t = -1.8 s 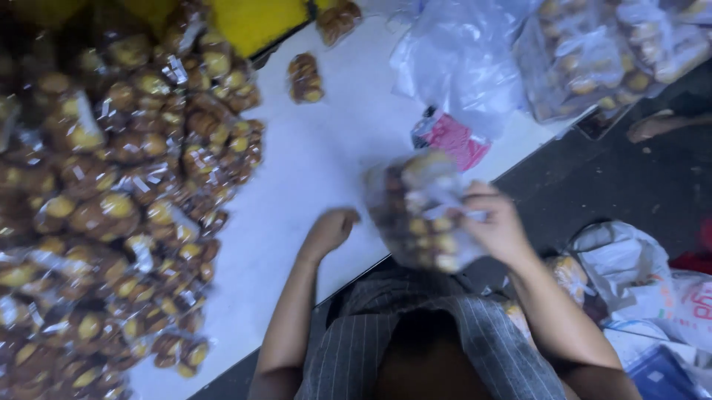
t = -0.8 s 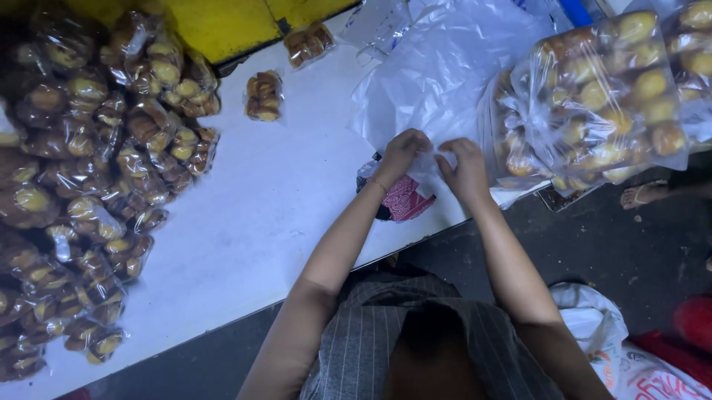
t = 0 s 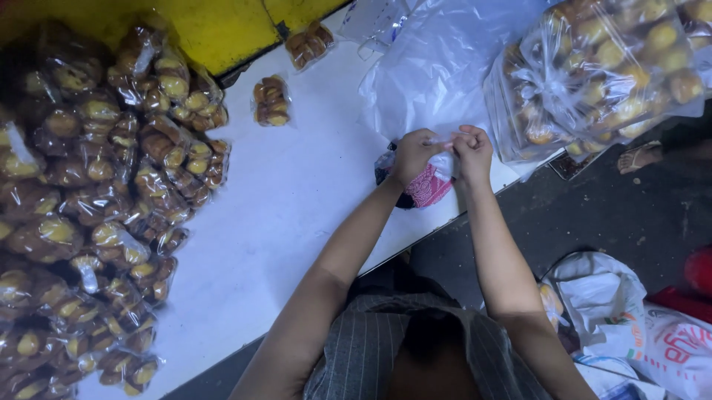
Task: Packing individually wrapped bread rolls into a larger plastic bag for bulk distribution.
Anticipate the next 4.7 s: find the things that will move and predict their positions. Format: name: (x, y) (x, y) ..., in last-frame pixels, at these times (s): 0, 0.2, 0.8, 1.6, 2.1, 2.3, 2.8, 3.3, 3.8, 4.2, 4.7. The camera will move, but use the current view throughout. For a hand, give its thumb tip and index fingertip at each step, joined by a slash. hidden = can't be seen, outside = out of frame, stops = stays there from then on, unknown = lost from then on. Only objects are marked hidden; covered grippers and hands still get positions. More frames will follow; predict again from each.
large translucent plastic bag: (428, 106) (434, 99) (399, 85) (143, 354) (255, 353) (233, 300) (265, 194) (295, 266) (274, 277) (269, 285) (276, 290)
wrapped bread roll pack: (271, 101) (271, 101) (271, 101) (271, 101) (271, 101) (271, 101) (271, 101) (271, 101) (271, 101) (270, 95) (291, 185)
left hand: (452, 142)/(443, 139) (455, 138)/(449, 136) (350, 57)/(342, 35) (251, 318)/(244, 322) outside (172, 277)/(178, 275) (258, 252)/(258, 242) (261, 308)/(243, 287) (233, 317)/(222, 296) (224, 313)/(227, 311) (233, 308)/(219, 289)
right hand: (455, 139)/(464, 128) (453, 139)/(461, 129) (447, 138)/(442, 119) (293, 209)/(290, 200) (260, 270)/(273, 293) (259, 271)/(263, 274) (333, 197)/(350, 201) (328, 227)/(310, 227) (320, 241)/(313, 235) (245, 137)/(252, 109) (274, 195)/(284, 180)

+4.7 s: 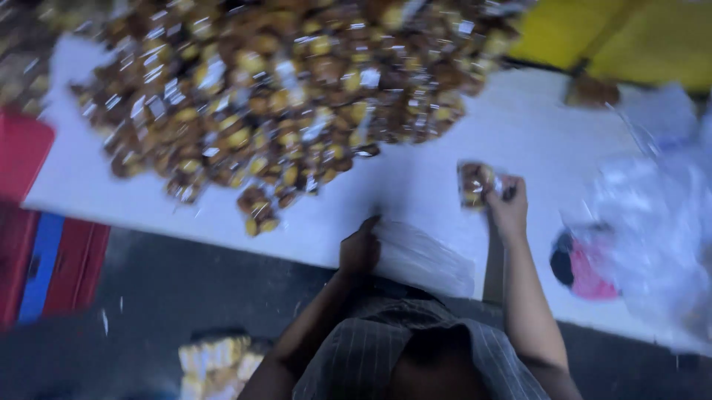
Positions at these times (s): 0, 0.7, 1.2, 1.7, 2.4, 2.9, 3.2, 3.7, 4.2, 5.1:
large translucent plastic bag: (423, 258) (404, 251) (421, 247) (422, 242) (423, 241) (423, 240) (425, 242) (417, 243) (411, 220) (460, 247)
wrapped bread roll pack: (478, 184) hidden hidden (70, 145) stops
wrapped bread roll pack: hidden hidden hidden hidden (543, 68) (541, 78) (538, 73) (507, 207) (421, 236) hidden
left hand: (373, 242)/(378, 220) (378, 230)/(378, 234) (373, 231)/(372, 236) (375, 225)/(379, 225) (376, 225)/(372, 238) (374, 224)/(368, 238) (375, 226)/(374, 235) (397, 205)/(390, 204) (410, 190)/(409, 189) (414, 292)/(457, 267)
right hand: (487, 187)/(502, 181) (91, 190)/(93, 147) (503, 157)/(491, 167) outside (505, 76)/(513, 50) (534, 78)/(539, 84) (519, 83)/(535, 72) (493, 209)/(521, 187) (429, 247)/(412, 236) (633, 79)/(631, 77)

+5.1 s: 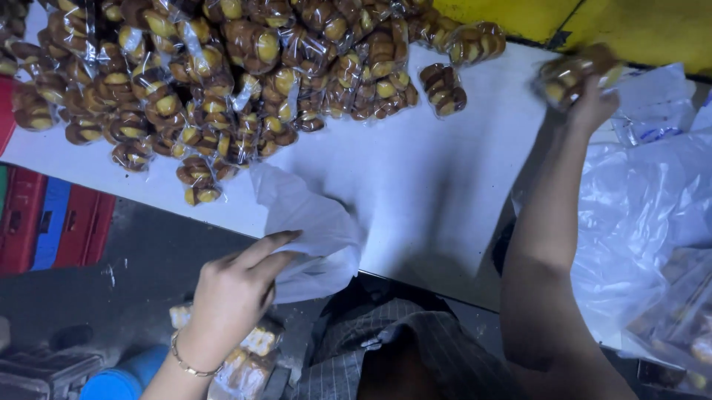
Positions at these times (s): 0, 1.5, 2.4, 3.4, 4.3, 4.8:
large translucent plastic bag: (309, 239) (23, 321) (217, 289) (133, 281) (30, 323) (261, 275)
bunch of wrapped bread roll packs: hidden hidden (521, 49) (330, 230) hidden hidden
wrapped bread roll pack: (199, 180) (199, 180) (199, 180) (199, 180) (221, 208) (319, 251)
left hand: (247, 278)/(296, 259) (5, 346)/(31, 318) (132, 315)/(170, 292) (115, 256)/(147, 254) (15, 309)/(47, 281) (234, 259)/(268, 238)
right hand: (591, 68)/(593, 66) (148, 264)/(142, 257) (519, 65)/(528, 67) (301, 250)/(315, 196) (209, 234)/(206, 207) (317, 267)/(317, 254)

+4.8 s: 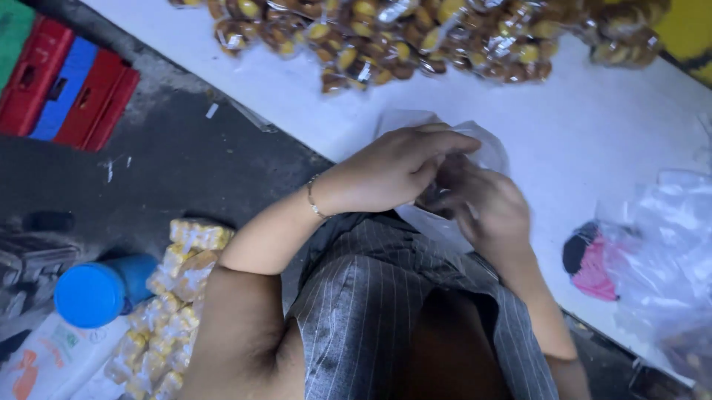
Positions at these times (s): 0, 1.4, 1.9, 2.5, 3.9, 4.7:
large translucent plastic bag: (451, 183) (365, 131) (375, 127) (417, 162) (342, 119) (469, 171)
wrapped bread roll pack: hidden (492, 125) (531, 139) hidden hidden hidden
left hand: (430, 158)/(471, 148) (331, 100)/(356, 97) (352, 93)/(367, 81) (384, 91)/(404, 79) (357, 72)/(382, 48) (463, 116)/(495, 64)
right hand: (451, 202)/(460, 188) (492, 130)/(519, 117) (515, 142)/(560, 121) (477, 147)/(462, 130) (437, 186)/(457, 151) (536, 100)/(553, 92)

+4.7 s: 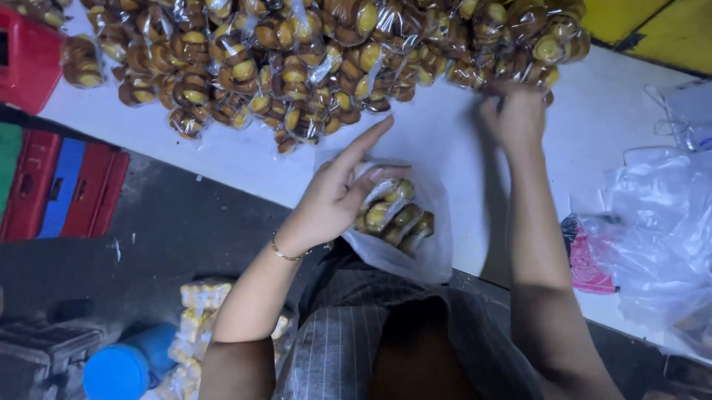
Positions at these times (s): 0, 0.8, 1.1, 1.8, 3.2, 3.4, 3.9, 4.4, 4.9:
large translucent plastic bag: (398, 220) (413, 232) (383, 215) (416, 208) (425, 205) (416, 201) (417, 197) (415, 191) (434, 203)
wrapped bread roll pack: hidden (526, 87) (446, 227) (423, 201) hidden hidden hidden hidden hidden
left hand: (381, 170)/(396, 120) (414, 185)/(435, 136) (452, 214)/(481, 160) (450, 105)/(484, 94) (418, 180)/(421, 161) (426, 183)/(438, 186) (415, 192)/(420, 181) (409, 160)/(406, 162) (434, 207)/(443, 191)
right hand: (481, 111)/(494, 100) (527, 100)/(532, 85) (464, 232)/(466, 248) (423, 168)/(427, 167) (474, 181)/(449, 190) (444, 188)/(457, 161) (430, 174)/(428, 166) (425, 209)/(418, 209) (437, 217)/(439, 226)

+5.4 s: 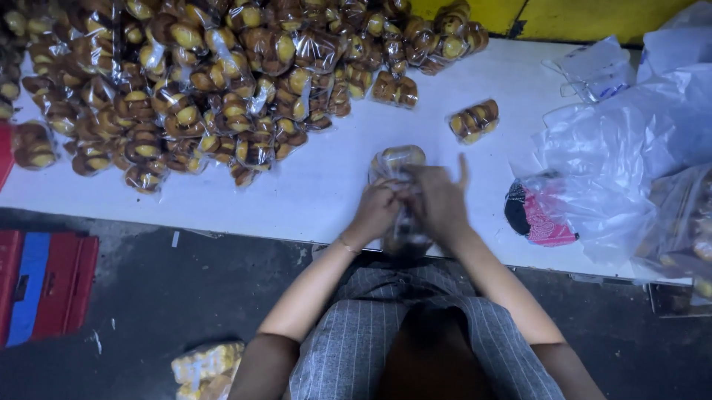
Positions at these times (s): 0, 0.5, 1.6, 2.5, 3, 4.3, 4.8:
large translucent plastic bag: (400, 200) (385, 196) (575, 92) (585, 61) stops
large translucent plastic bag: hidden hidden hidden (518, 152) (449, 171) (399, 156) (382, 184)
left hand: (406, 193)/(409, 195) (388, 198)/(393, 194) (463, 300)/(475, 323) (539, 197)/(516, 164) (352, 142)/(351, 133) (370, 196)/(363, 161) (381, 210)/(379, 198)
right hand: (401, 195)/(403, 179) (400, 188)/(400, 187) (602, 63)/(614, 69) (521, 137)/(520, 132) (561, 171)/(575, 177) (428, 190)/(443, 191) (394, 151)/(382, 130)

